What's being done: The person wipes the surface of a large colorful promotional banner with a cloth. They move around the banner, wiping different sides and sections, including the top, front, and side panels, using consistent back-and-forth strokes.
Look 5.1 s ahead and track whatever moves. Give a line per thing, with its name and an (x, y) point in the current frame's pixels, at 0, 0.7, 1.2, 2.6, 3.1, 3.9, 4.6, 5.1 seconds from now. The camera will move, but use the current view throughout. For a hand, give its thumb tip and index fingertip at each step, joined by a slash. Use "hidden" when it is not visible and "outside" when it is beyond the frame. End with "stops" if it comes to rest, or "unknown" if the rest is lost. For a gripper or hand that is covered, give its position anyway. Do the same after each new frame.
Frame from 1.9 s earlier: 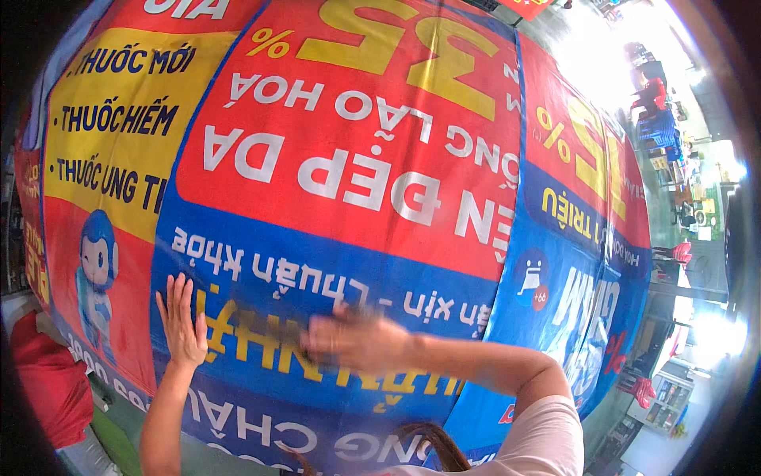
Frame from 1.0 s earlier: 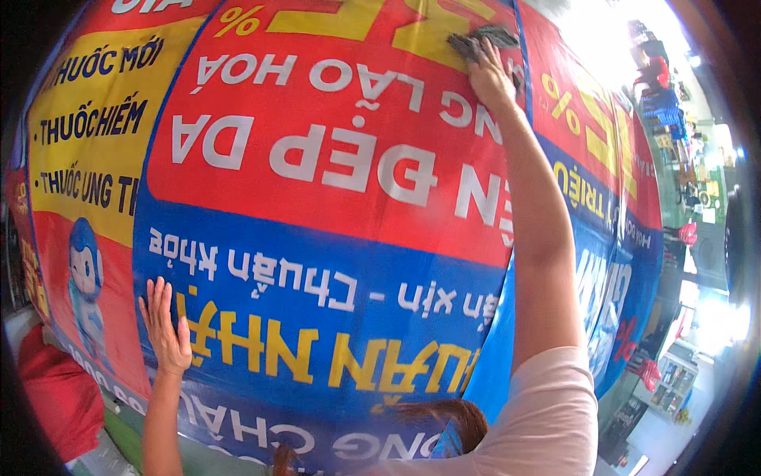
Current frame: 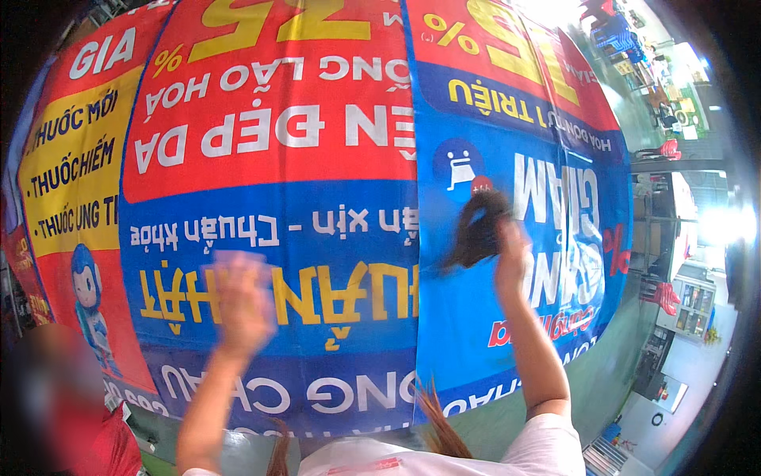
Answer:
dark gray cloth: (478, 232) (407, 194) (477, 133) (539, 257) (311, 171) (149, 321) (265, 379) (369, 388)
left hand: (260, 292)/(266, 267) (420, 336)/(438, 315) (417, 337)/(436, 317) (420, 321)/(440, 302) (190, 378)/(174, 359) (165, 395)/(147, 376) (166, 359)/(158, 337) (161, 359)/(162, 338)
right hand: (501, 210)/(482, 199) (437, 201)/(415, 188) (475, 193)/(456, 163) (517, 252)/(528, 233) (298, 172)/(295, 141) (160, 350)/(136, 327) (233, 401)/(227, 374) (382, 414)/(369, 391)

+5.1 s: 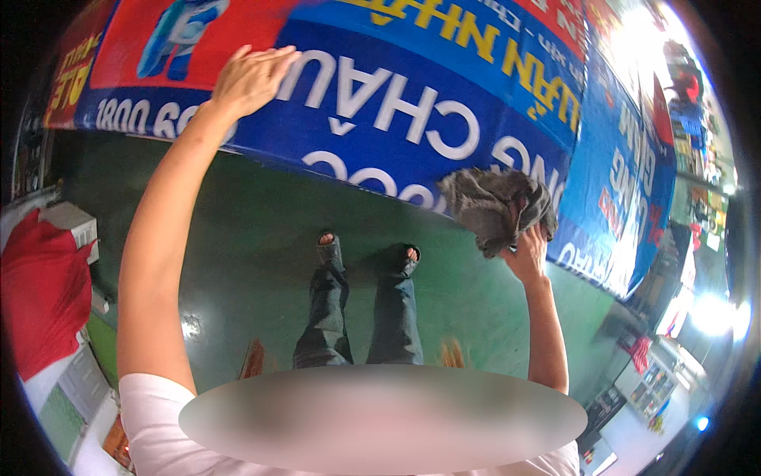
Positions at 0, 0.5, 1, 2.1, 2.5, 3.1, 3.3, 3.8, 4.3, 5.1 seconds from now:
dark gray cloth: (501, 207) (264, 135) (313, 128) (130, 116) (81, 123) (67, 123) (58, 121) (46, 153) (174, 93) (557, 159)
left hand: (285, 62)/(293, 52) (300, 67)/(303, 56) (335, 62)/(316, 59) (131, 193)/(131, 182) (119, 175)/(109, 159) (103, 187)/(103, 177) (99, 191)/(99, 183) (66, 200)/(64, 190) (121, 218)/(128, 217) (277, 85)/(299, 50)
right hand: (493, 252)/(505, 207) (264, 171)/(239, 161) (278, 163)/(247, 144) (138, 131)/(124, 116) (90, 128)/(71, 115) (63, 123)/(54, 117) (57, 122)/(51, 117) (36, 144)/(49, 133) unknown

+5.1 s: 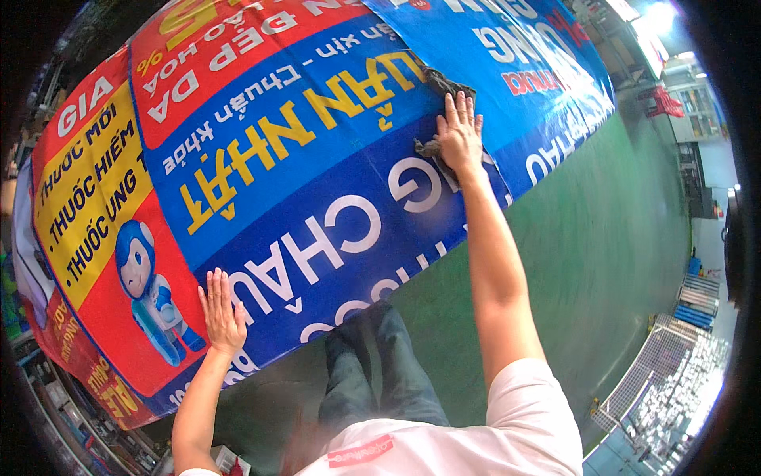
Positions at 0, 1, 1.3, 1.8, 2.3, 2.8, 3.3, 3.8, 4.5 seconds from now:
dark gray cloth: (445, 113) (468, 193) (418, 245) (578, 77) (547, 22) outside (482, 42) outside (363, 13)
left hand: (239, 303)/(222, 273) (227, 301)/(214, 271) (233, 298)/(219, 268) (360, 201)/(354, 156) outside unknown
right hand: (417, 123)/(425, 98) (453, 199)/(462, 175) (444, 218)/(443, 202) (595, 57)/(589, 52) outside outside (496, 25)/(481, 16) outside (377, 25)/(353, 22)

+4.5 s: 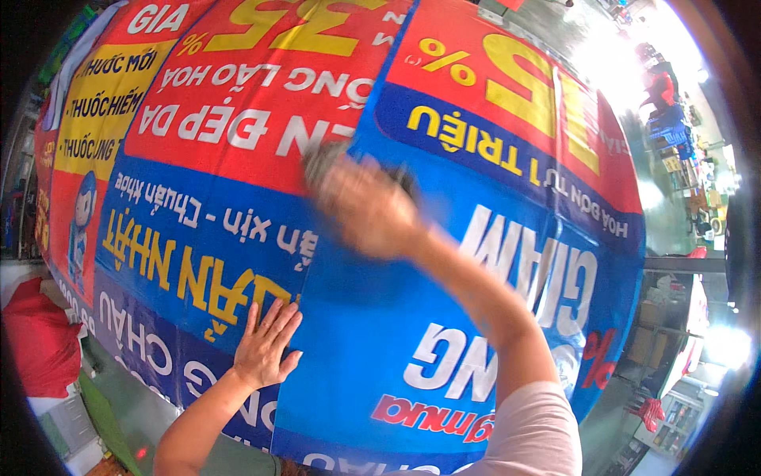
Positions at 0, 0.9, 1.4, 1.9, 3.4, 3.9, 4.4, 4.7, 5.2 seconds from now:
dark gray cloth: (354, 181) (577, 222) (449, 270) (619, 349) (438, 345) (501, 233) (555, 223) (516, 328) (496, 391)
left hand: (298, 353)/(298, 314) (281, 346)/(281, 307) (281, 338)/(277, 299) (282, 332)/(286, 296) (364, 357)/(367, 322) (364, 358)/(369, 323) (362, 355)/(367, 321) (362, 356)/(368, 323) (353, 353)/(362, 320)
right hand: (349, 213)/(331, 185) (567, 221)/(574, 211) (442, 287)/(447, 259) (645, 354)/(648, 328) (456, 370)/(441, 359) (479, 302)/(480, 273) (529, 269)/(533, 243) (510, 353)/(505, 337) (517, 397)/(512, 378)

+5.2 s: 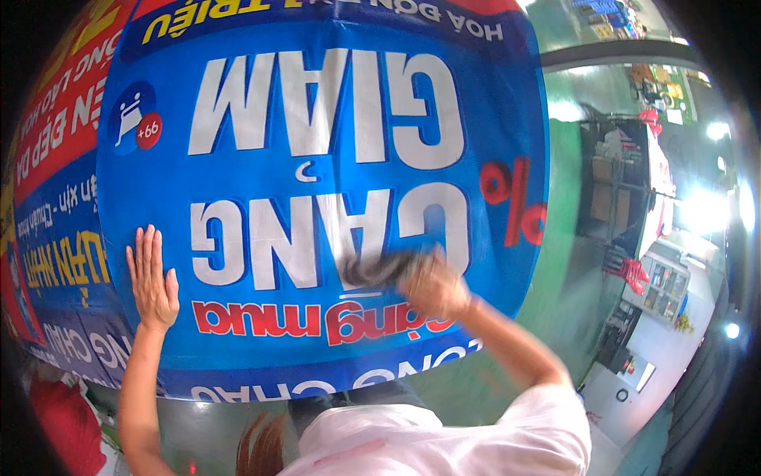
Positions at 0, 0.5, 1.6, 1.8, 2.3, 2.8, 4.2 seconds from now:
dark gray cloth: (383, 270) (449, 234) (501, 248) (368, 271) (467, 163) (484, 219) (220, 300)
right hand: (416, 273)/(400, 249) (438, 276)/(438, 246) (450, 271)/(476, 251) (327, 301)/(331, 269) (400, 201)/(416, 171) (459, 231)/(478, 212) (254, 327)/(244, 303)

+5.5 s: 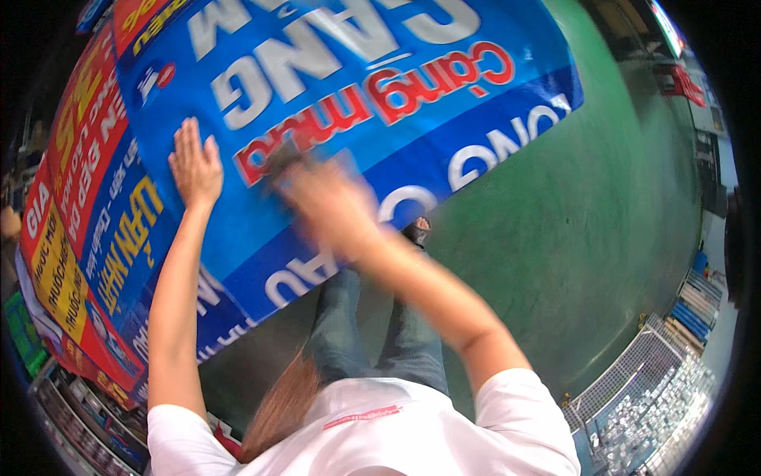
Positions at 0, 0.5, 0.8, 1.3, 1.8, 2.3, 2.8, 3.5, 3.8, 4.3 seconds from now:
dark gray cloth: (285, 167) (199, 249) (463, 112) (235, 164) (211, 228) (151, 221) outside (512, 30) (614, 172) (627, 86)
left hand: (210, 139)/(192, 118) (196, 130)/(204, 110) (193, 133)/(200, 109) (197, 132)/(201, 113) (271, 301)/(274, 283) (269, 305)/(279, 291) (265, 304)/(275, 296) (249, 309)/(242, 276) (469, 241)/(472, 220) (588, 78)/(579, 71)
right hand: (320, 200)/(303, 169) (217, 275)/(202, 249) (443, 165)/(459, 136) (248, 190)/(234, 165) (252, 237)/(230, 233) (186, 210)/(171, 214) outside (518, 81)/(511, 62) (626, 158)/(624, 153) (634, 73)/(628, 74)

